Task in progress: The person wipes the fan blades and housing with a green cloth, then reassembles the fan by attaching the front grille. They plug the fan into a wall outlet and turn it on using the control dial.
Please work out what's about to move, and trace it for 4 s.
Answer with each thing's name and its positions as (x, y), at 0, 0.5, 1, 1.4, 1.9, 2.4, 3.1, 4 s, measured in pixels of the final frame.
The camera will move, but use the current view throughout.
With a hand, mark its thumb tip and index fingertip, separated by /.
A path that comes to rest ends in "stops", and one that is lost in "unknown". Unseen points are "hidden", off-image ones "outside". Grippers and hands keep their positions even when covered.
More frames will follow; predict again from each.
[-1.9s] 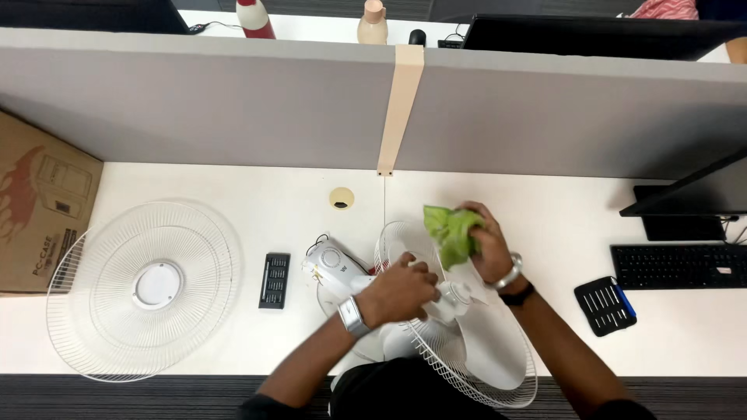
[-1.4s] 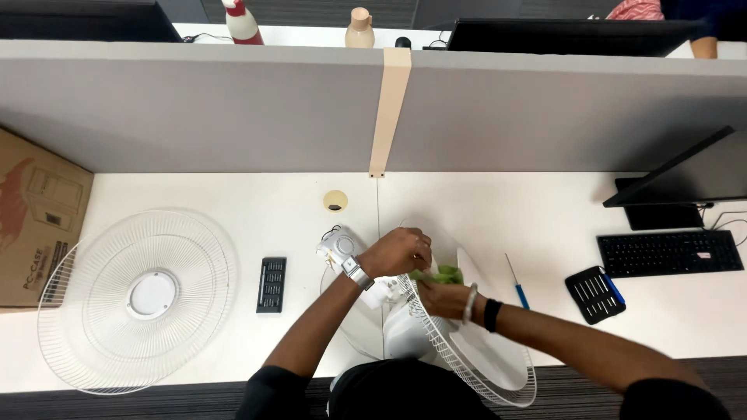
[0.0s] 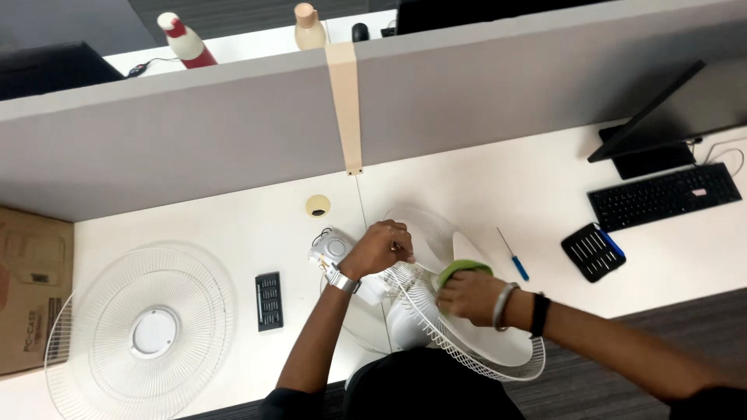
green cloth: (462, 271) (547, 339) (525, 352) (488, 302) (436, 325) (451, 337) (445, 317) hidden
white fan body with blades: (425, 294) (450, 285) (439, 296) (436, 294) (439, 296) (466, 299) (442, 296) (450, 296)
left hand: (412, 262)/(406, 256) (466, 355)/(472, 330) (403, 290)/(419, 285) (392, 254)/(408, 249) (396, 258)/(405, 256) (442, 319)/(467, 305) (452, 349)/(446, 316) (413, 299)/(403, 301)
right hand: (456, 305)/(441, 301) (553, 336)/(556, 316) (530, 373)/(522, 362) (468, 332)/(464, 325) (439, 324)/(449, 319) (445, 324)/(462, 316) (445, 314)/(452, 306) (459, 336)/(454, 318)

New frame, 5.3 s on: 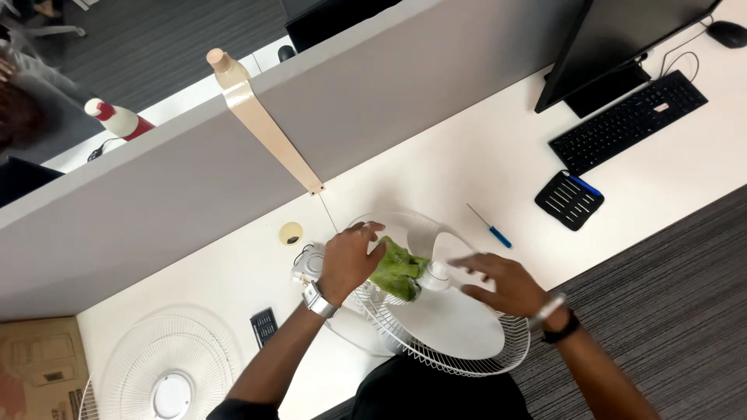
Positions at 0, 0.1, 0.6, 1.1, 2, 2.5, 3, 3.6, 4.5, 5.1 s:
green cloth: (398, 270) (400, 273) (515, 215) (502, 284) (495, 337) (482, 323) (512, 345) (469, 344) (350, 280) (380, 283)
white fan body with blades: (418, 294) (421, 296) (417, 289) (417, 287) (406, 285) (403, 286) (401, 289) (398, 292) (400, 292) (409, 283)
left hand: (384, 244)/(382, 229) (390, 238)/(393, 226) (446, 363)/(444, 348) (393, 300)/(375, 280) (397, 315)/(408, 275) (404, 312)/(414, 269) (397, 305)/(410, 254) (399, 314)/(379, 311) (335, 284)/(332, 272) (400, 261)/(390, 284)
right hand: (462, 293)/(450, 263) (423, 302)/(407, 246) (525, 214)/(525, 194) (499, 282)/(505, 280) (512, 291)/(475, 306) (478, 277)/(444, 296) (480, 300)/(482, 336) (480, 344)/(472, 337) (419, 333)/(418, 313) (456, 340)/(441, 322)

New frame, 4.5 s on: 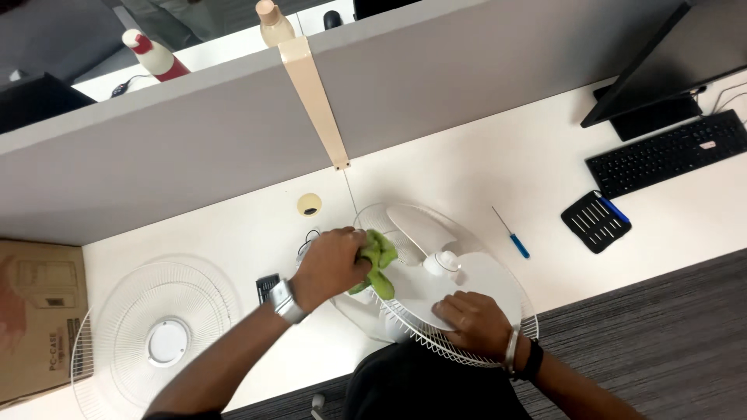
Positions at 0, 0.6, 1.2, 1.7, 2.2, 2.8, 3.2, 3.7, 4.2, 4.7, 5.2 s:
green cloth: (376, 261) (396, 271) (401, 283) (385, 224) (425, 266) (511, 274) (545, 235) (508, 235) stops
white fan body with blades: (423, 282) (431, 276) (433, 279) (419, 289) (395, 289) (411, 292) (411, 292) (413, 292) (386, 276) (424, 258) (438, 254)
round white front fan grille: (163, 343) (163, 343) (163, 343) (163, 343) (163, 343) (163, 343) (163, 343) (144, 348) (103, 345) (109, 317) (327, 231)
left hand: (365, 263)/(363, 250) (425, 252)/(408, 273) (435, 260)/(416, 291) (372, 217)/(368, 227) (420, 310)/(410, 293) (445, 320)/(451, 305) (289, 256)/(290, 248) (232, 355)/(217, 357) (182, 346)/(179, 348) outside (182, 313)/(195, 310)
right hand: (437, 327)/(439, 307) (471, 340)/(459, 320) (485, 339)/(476, 333) (451, 317)/(466, 316) (445, 307)/(457, 308) (470, 283)/(460, 265) (530, 248)/(540, 220) (415, 333)/(416, 297) (469, 296)/(451, 282) (525, 263)/(508, 245) (543, 244)/(541, 250)

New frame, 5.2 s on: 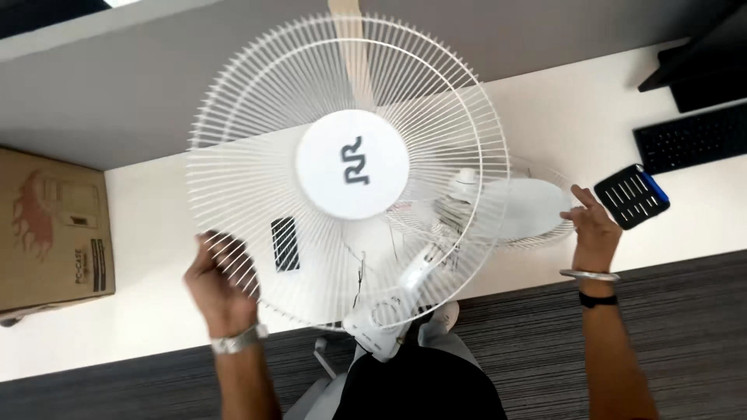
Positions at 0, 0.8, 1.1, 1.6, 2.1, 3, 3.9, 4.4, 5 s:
white fan body with blades: (458, 212) (450, 223) (457, 233) (457, 235) (463, 219) (447, 239) (441, 235) stops
round white front fan grille: (351, 167) (467, 184) (472, 200) (471, 194) (474, 210) (455, 230) (443, 223) (439, 212) (437, 211)
left hand: (197, 238)/(210, 237) (350, 192)/(359, 187) (359, 208)/(370, 210) (359, 211)/(361, 235) (347, 186)/(370, 169) (341, 239)/(344, 214) (329, 235)/(335, 218) (333, 232)/(345, 225) (333, 222)/(331, 203)
right hand: (573, 211)/(570, 216) (571, 233)/(581, 195) (583, 241)/(581, 215) (578, 234)/(583, 207) (574, 265)/(594, 223) (558, 236)/(571, 217) (555, 227)/(562, 202) (584, 222)/(578, 180) (533, 206)/(551, 192)

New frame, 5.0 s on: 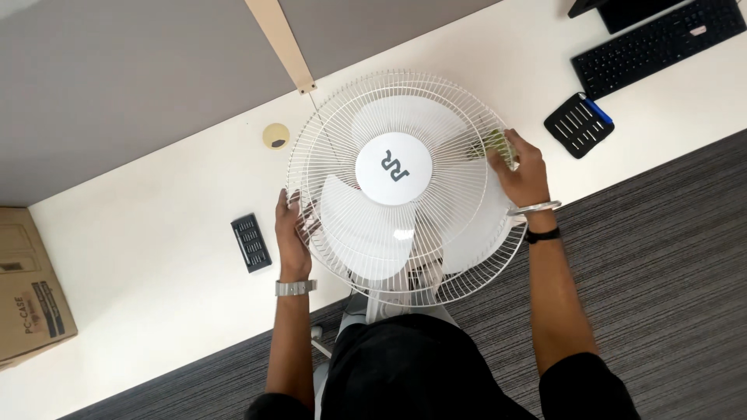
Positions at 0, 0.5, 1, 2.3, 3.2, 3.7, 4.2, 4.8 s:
round white front fan grille: (396, 173) (420, 182) stops
left hand: (294, 208)/(289, 189) (317, 214)/(286, 193) (326, 208)/(298, 190) (309, 206)/(295, 185) (307, 206)/(296, 187) (311, 208)/(297, 187) (310, 209)/(298, 188) (299, 198)/(301, 189)
right hand: (492, 150)/(507, 133) (515, 178)/(536, 145) (505, 185)/(528, 157) (503, 193)/(531, 163) (498, 196)/(528, 165) (503, 199)/(533, 163) (502, 200)/(531, 163) (528, 184)/(534, 165)

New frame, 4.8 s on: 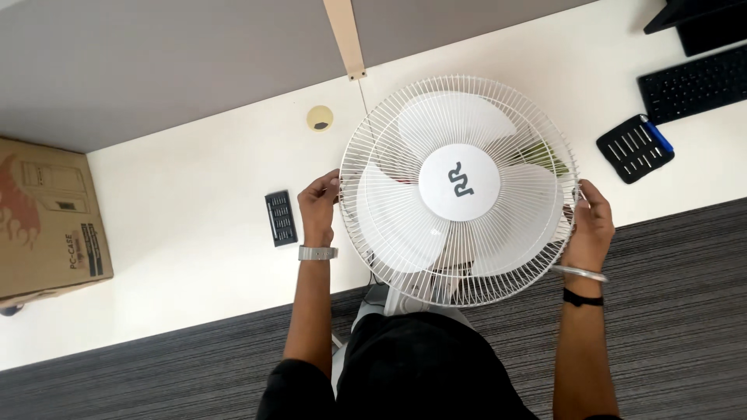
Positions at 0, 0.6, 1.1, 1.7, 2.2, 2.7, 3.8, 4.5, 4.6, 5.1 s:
round white front fan grille: (459, 184) (459, 183) (459, 183) (457, 180) (458, 183) (455, 181) (501, 202) (587, 200) (581, 199) (495, 188)
left hand: (336, 181)/(338, 172) (339, 175)/(341, 175) (339, 176)/(342, 175) (336, 176)/(340, 174) (339, 182)/(337, 172) (333, 176)/(340, 165) (311, 116)/(312, 52) (325, 240)/(345, 240) (319, 241)/(336, 248) (324, 125)/(350, 119)
right hand: (573, 200)/(582, 182) (580, 197)/(575, 204) (580, 207)/(575, 205) (578, 206)/(574, 202) (586, 202)/(570, 202) (576, 195)/(564, 207) (674, 252)/(655, 251) (647, 259)/(634, 242) (651, 261)/(639, 240) (663, 204)/(636, 203)

